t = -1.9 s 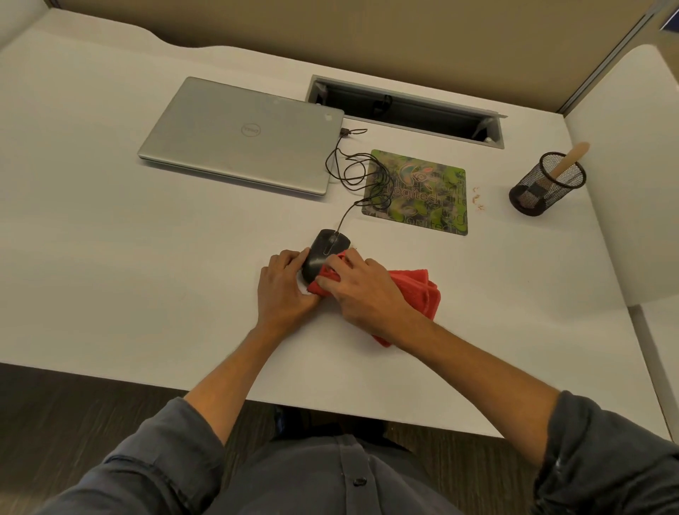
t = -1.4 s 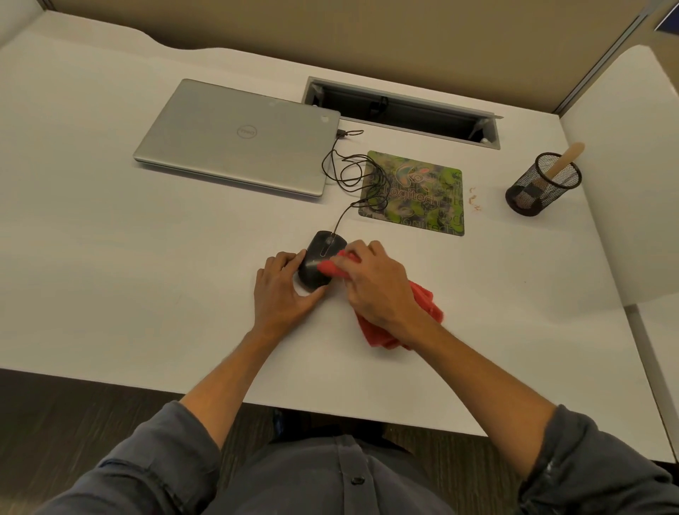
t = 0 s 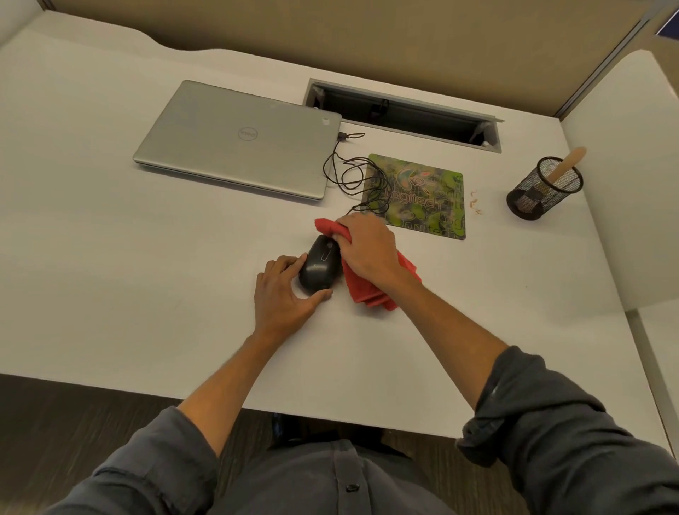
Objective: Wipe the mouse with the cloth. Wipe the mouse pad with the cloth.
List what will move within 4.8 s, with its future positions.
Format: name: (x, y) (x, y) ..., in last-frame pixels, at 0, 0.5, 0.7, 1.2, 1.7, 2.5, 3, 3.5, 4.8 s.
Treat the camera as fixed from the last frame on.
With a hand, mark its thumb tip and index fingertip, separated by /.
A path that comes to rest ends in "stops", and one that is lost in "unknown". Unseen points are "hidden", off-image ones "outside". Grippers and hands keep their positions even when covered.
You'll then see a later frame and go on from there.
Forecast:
red cloth: (371, 274) (361, 260) (364, 268) (362, 271) (349, 308) (383, 319) (381, 303) (380, 288) (448, 220)
black wired mouse: (320, 264) (319, 265) (317, 268) (318, 267) (321, 262) (324, 263) (323, 265) (323, 264) (326, 249)
left hand: (331, 291)/(305, 255) (331, 290)/(305, 255) (332, 290)/(306, 255) (334, 289)/(306, 258) (313, 290)/(310, 266) (323, 292)/(308, 252) (332, 291)/(310, 252) (332, 291)/(307, 251) (405, 200)/(400, 184)
right hand: (339, 229)/(340, 225) (322, 226)/(323, 225) (318, 238)/(315, 233) (318, 241)/(313, 233) (307, 283)/(298, 270) (345, 301)/(328, 282) (354, 261)/(344, 245) (348, 244)/(342, 232) (447, 177)/(444, 171)

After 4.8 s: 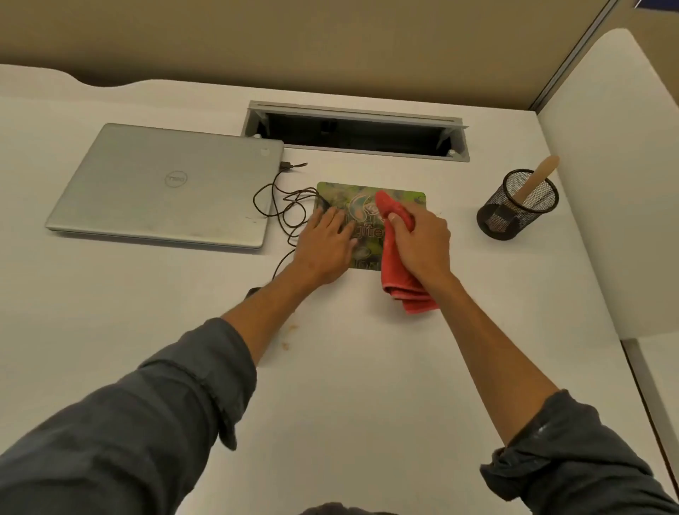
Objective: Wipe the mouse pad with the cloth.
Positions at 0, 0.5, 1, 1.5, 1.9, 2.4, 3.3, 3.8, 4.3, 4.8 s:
red cloth: (403, 259) (397, 272) (362, 228) (428, 232) (356, 231) (364, 286) (426, 294) (426, 290) (389, 305) (354, 244)
left hand: (355, 238)/(351, 218) (337, 242)/(315, 202) (342, 243)/(325, 211) (342, 247)/(325, 211) (318, 240)/(319, 209) (316, 241)/(325, 206) (319, 252)/(323, 212) stops
right hand: (396, 211)/(394, 202) (375, 232)/(379, 216) (337, 198)/(336, 189) (407, 192)/(412, 192) (333, 198)/(329, 188) (333, 258)/(323, 240) (407, 244)/(413, 234) (412, 252)/(415, 241) (377, 269)/(372, 250) (331, 214)/(335, 196)

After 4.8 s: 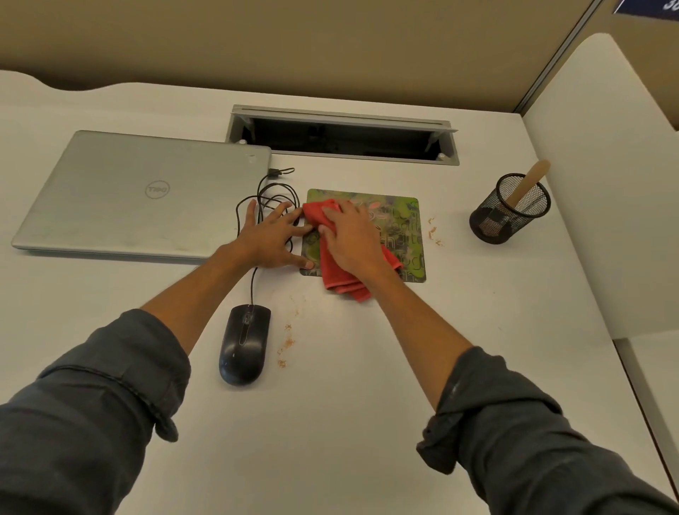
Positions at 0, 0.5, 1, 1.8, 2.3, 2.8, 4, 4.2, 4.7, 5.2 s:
red cloth: (348, 253) (402, 241) (376, 237) (422, 264) (422, 277) (425, 290) (367, 226) (376, 222) (367, 257) (365, 235)
green patterned mouse pad: (363, 235) (363, 235) (363, 235) (363, 235) (363, 235) (363, 235) (369, 249) (371, 249) (369, 243) (368, 235)
left hand: (312, 261)/(313, 220) (312, 261)/(314, 218) (313, 262)/(314, 218) (314, 262)/(314, 218) (313, 262)/(313, 217) (313, 262)/(313, 218) (319, 264)/(318, 208) (322, 265)/(331, 223) (322, 266)/(326, 222) (327, 263)/(324, 219)
right hand: (323, 223)/(327, 204) (385, 208)/(390, 195) (356, 203)/(355, 191) (420, 229)/(418, 218) (417, 243)/(417, 231) (418, 256)/(422, 244) (346, 193)/(338, 171) (355, 186)/(352, 165) (352, 221)/(343, 204) (356, 194)/(356, 180)

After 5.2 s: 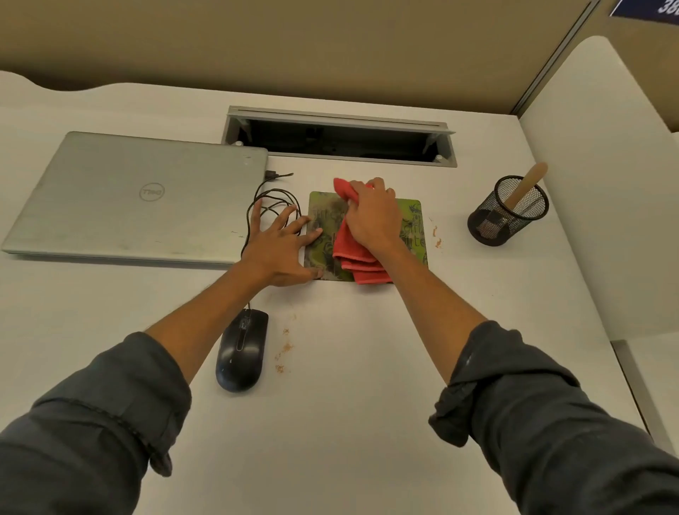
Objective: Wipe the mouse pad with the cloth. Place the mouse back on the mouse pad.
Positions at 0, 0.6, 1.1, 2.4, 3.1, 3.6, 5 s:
red cloth: (363, 238) (348, 243) (349, 305) (363, 244) (397, 275) (421, 306) (523, 354)
left hand: (326, 266)/(322, 222) (315, 262)/(303, 198) (308, 268)/(312, 211) (315, 267)/(312, 210) (317, 268)/(312, 211) (318, 267)/(316, 220) (297, 354)/(286, 329)
right hand: (354, 197)/(354, 182) (325, 209)/(320, 195) (323, 272)/(315, 250) (340, 215)/(337, 199) (387, 239)/(385, 224) (415, 265)/(418, 252) (333, 359)/(338, 333)

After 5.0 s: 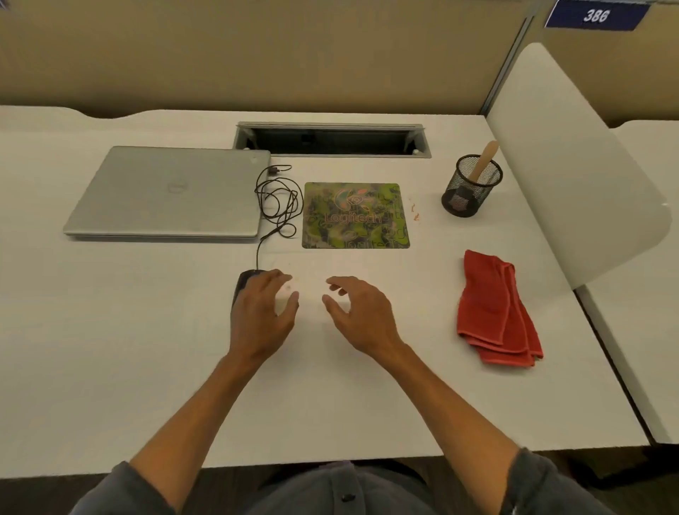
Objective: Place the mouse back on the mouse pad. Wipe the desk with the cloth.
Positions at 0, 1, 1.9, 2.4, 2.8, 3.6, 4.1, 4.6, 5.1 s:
red cloth: (496, 310) (496, 310) (496, 310) (497, 316) (461, 274) (446, 258) (473, 367) (349, 293) (317, 277)
black wired mouse: (247, 291) (300, 247) (354, 207) (355, 213) stops
left hand: (295, 296)/(286, 278) (289, 254)/(287, 239) (346, 215)/(352, 218) (316, 240)/(313, 225) (288, 252)/(290, 230) (297, 255)/(305, 235) (275, 259)/(282, 239) (216, 303)/(222, 283) (214, 301)/(222, 280)
right hand: (324, 296)/(328, 279) (294, 264)/(309, 240) (350, 214)/(357, 207) (464, 279)/(488, 262) (452, 236)/(455, 222) (426, 229)/(414, 215) (454, 343)/(432, 329) (324, 279)/(312, 253) (289, 298)/(269, 282)

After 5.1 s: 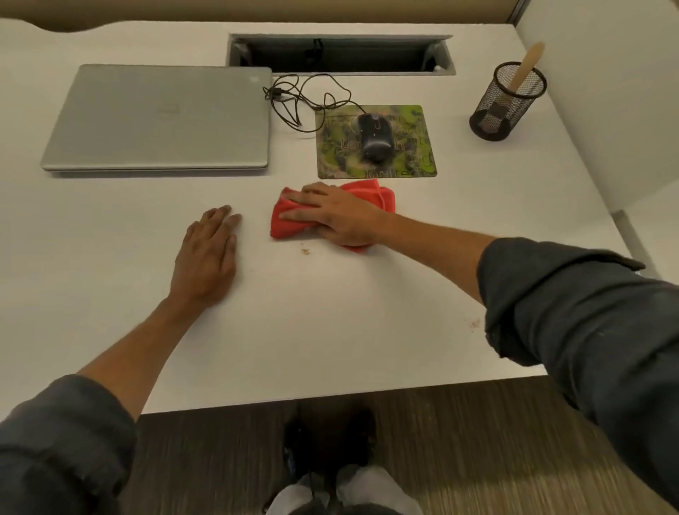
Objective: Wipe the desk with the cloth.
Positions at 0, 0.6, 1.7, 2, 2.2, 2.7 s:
red cloth: (335, 212) (444, 374) (524, 308) (540, 243) (537, 226) (537, 217)
left hand: (229, 236)/(234, 215) (237, 247)/(239, 228) (325, 260)/(320, 237) (353, 231)/(340, 209) (357, 222)/(342, 201) (363, 221)/(345, 193)
right hand: (310, 232)/(286, 215) (426, 363)/(397, 342) (521, 255)/(523, 239) (530, 196)/(528, 182) (515, 188)/(520, 172) (493, 200)/(516, 174)

